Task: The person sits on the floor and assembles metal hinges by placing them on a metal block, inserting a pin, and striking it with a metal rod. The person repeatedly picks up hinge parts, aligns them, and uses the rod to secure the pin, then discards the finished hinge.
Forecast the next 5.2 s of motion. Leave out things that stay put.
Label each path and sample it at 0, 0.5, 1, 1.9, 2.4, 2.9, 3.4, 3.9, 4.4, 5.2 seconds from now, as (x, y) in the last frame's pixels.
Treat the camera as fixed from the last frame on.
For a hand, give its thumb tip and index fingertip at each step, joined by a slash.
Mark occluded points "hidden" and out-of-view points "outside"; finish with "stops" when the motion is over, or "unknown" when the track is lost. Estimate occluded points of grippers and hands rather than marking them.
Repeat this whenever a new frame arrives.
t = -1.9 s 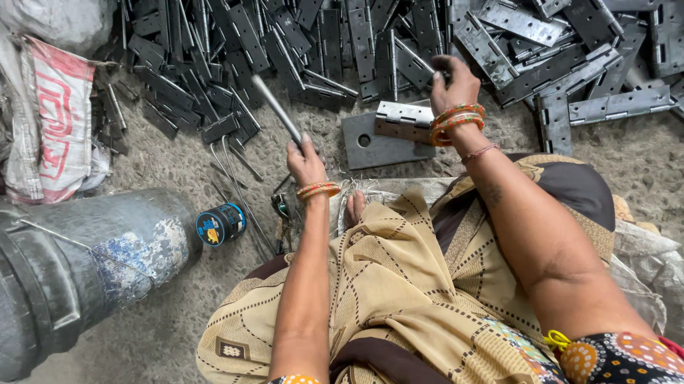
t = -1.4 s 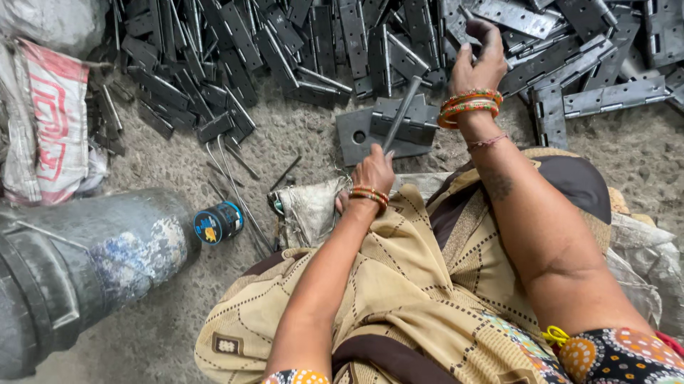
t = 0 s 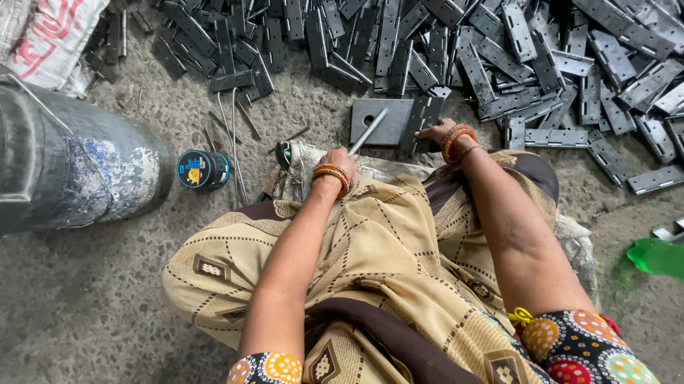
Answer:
metal rod: (368, 132) (365, 45) (397, 109) (329, 129) (329, 129) (329, 129) (329, 129) (329, 129) (329, 129) hidden
dark metal hinge: (422, 124) (414, 117) (409, 120) (397, 151) (386, 153) outside hidden hidden hidden hidden
dark metal hinge: (231, 81) (231, 81) (231, 81) (231, 81) (231, 81) (231, 81) (234, 97) (233, 105) (288, 102) (328, 61)
left hand: (355, 157)/(347, 163) (358, 97)/(357, 96) (385, 138)/(378, 142) (395, 151)/(389, 137) (386, 159)/(379, 153) outside (260, 113)/(251, 98) (257, 100)/(259, 92) (284, 105)/(269, 96) (347, 81)/(332, 70)
right hand: (417, 133)/(425, 129) (407, 122)/(409, 113) (410, 127)/(404, 111) (408, 148)/(407, 151) (396, 147)/(397, 148) (413, 135)/(408, 127) (434, 109)/(431, 105) (425, 113)/(422, 110) (416, 113)/(413, 111) (400, 127)/(398, 125)

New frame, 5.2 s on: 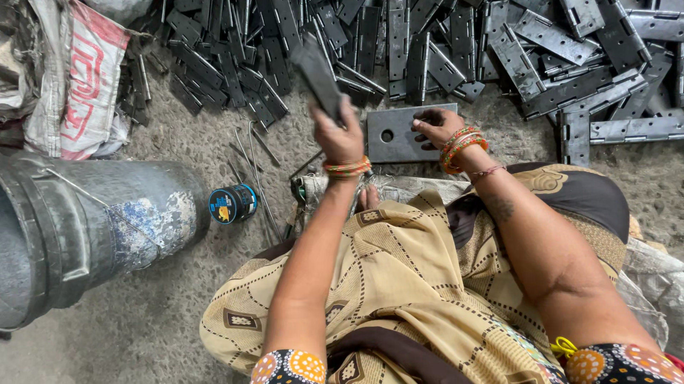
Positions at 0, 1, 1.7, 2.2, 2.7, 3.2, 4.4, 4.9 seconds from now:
metal rod: hidden (335, 120) (168, 126) (388, 127) (383, 107) (383, 122) (380, 144) (210, 104)
dark metal hinge: (320, 79) (412, 116) (412, 122) (412, 125) (409, 120) (404, 121) (458, 104) (414, 120)
left hand: (343, 98)/(325, 88) (358, 142)/(340, 139) (276, 127)/(281, 101) (378, 152)/(367, 160) (379, 137)/(373, 142) (378, 148)/(369, 157) (370, 164)/(359, 172) (285, 184)/(288, 158)
right hand: (416, 123)/(415, 119) (422, 129)/(420, 108) (424, 134)/(430, 121) (422, 135)/(427, 128) (420, 140)/(430, 123) (413, 143)/(430, 118) (447, 111)/(456, 101) (413, 122)/(418, 111)

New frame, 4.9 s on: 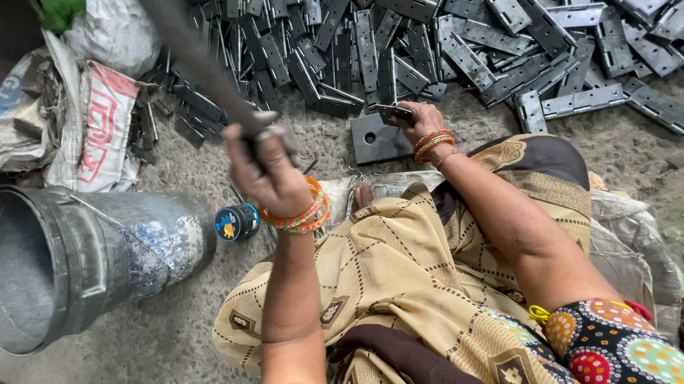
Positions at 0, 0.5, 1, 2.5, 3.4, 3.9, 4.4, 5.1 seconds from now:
metal rod: (203, 69) (380, 109) (114, 214) (314, 139) stops
dark metal hinge: (393, 114) (395, 112) (390, 112) (243, 144) hidden hidden hidden hidden
dark metal hinge: (339, 99) (339, 99) (339, 99) (339, 99) (339, 99) (337, 97) (334, 96) (368, 114)
left hand: (266, 136)/(270, 121) (374, 143)/(372, 151) (222, 180)/(227, 151) (226, 157)/(227, 157) (338, 112)/(340, 101) (334, 109)/(342, 98) (327, 103)/(324, 96) (370, 147)/(361, 142)
right hand: (393, 116)/(396, 106) (394, 116)/(397, 109) (392, 117)/(397, 110) (390, 131)/(384, 124) (404, 104)/(402, 100) (399, 100)/(396, 96) (398, 98)/(397, 94) (388, 124)/(392, 121)

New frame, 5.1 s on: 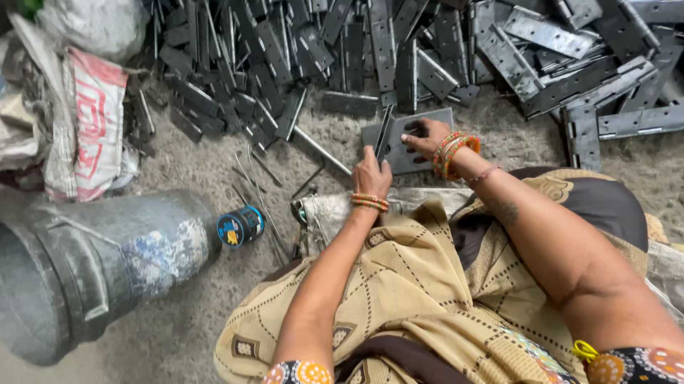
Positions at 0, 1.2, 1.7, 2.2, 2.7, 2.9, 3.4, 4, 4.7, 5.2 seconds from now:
metal rod: (324, 153) (324, 153) (300, 162) (298, 161) (293, 155) (252, 118) (342, 139) (139, 220) (125, 183) (363, 152)
dark metal hinge: (383, 134) (403, 136) (378, 118) (354, 127) (364, 125) (362, 124) (368, 125) (373, 137) (377, 141) (384, 149)
left hand: (384, 166)/(374, 161) (390, 150)/(394, 151) (334, 173)/(309, 171) (329, 171)/(317, 174) (314, 163)/(324, 172) (284, 144)/(286, 139) (346, 162)/(343, 164) (247, 179)/(245, 167) (262, 183)/(266, 173) (357, 174)/(351, 182)
right hand: (404, 141)/(408, 134) (400, 130)/(407, 115) (389, 129)/(379, 107) (373, 133)/(356, 114) (382, 121)/(375, 109) (380, 121)/(376, 113) (381, 121)/(375, 114) (387, 138)/(392, 128) (391, 142)/(398, 138) (393, 158)/(403, 146)

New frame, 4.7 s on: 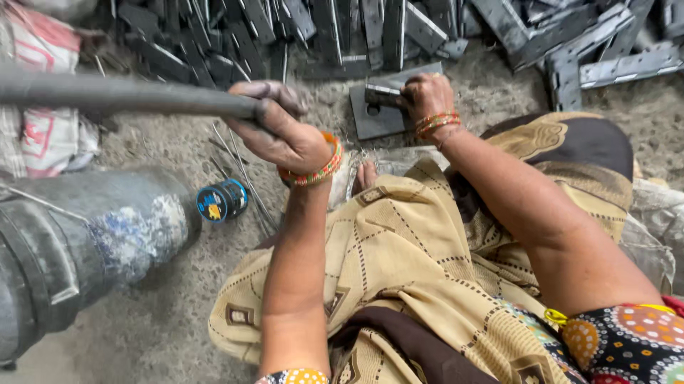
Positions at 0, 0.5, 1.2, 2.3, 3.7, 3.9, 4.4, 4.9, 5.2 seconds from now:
metal rod: (128, 96) (371, 106) (383, 109) (358, 120) (139, 130) (390, 84) (137, 158) (338, 93) (312, 107)
dark metal hinge: (386, 96) (391, 106) (425, 92) (425, 84) (402, 90) (402, 98) (397, 94) (410, 92) (404, 101)
left hand: (280, 118)/(283, 110) (360, 133)/(353, 142) (366, 138)/(359, 137) (356, 142)/(345, 147) (271, 129)/(226, 101) (381, 124)/(374, 112) (217, 174)/(223, 136) (340, 125)/(340, 130) (323, 120)/(321, 120)
right hand: (398, 99)/(405, 95) (398, 118)/(408, 105) (429, 103)/(449, 85) (422, 88)/(429, 83) (403, 99)/(402, 83) (401, 104)/(398, 90) (399, 105)/(396, 92) (407, 99)/(410, 91) (409, 101)/(411, 102)

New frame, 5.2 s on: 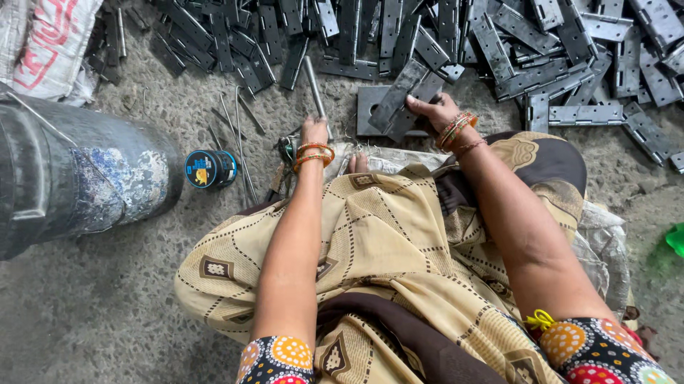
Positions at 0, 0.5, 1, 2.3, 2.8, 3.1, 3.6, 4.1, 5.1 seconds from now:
metal rod: (316, 96) (324, 84) (324, 84) (324, 79) (291, 38) (344, 72) (403, 65) (372, 97) (346, 131)
dark metal hinge: (406, 99) (396, 114) (400, 109) (441, 105) (433, 100) (431, 101) (427, 103) (428, 103) (336, 88)
left hand: (324, 112)/(321, 112) (393, 130)/(393, 113) (388, 128)/(379, 109) (349, 105)/(337, 104) (307, 65)/(316, 82) (349, 101)/(347, 92) (380, 110)/(368, 112) (360, 128)/(356, 140) (331, 102)/(329, 94)
right hand: (411, 100)/(412, 102) (395, 120)/(398, 111) (395, 116)/(395, 110) (452, 108)/(463, 93) (446, 106)/(457, 93) (445, 105)/(453, 91) (441, 108)/(446, 99) (442, 110)/(447, 101) (420, 98)/(415, 95)

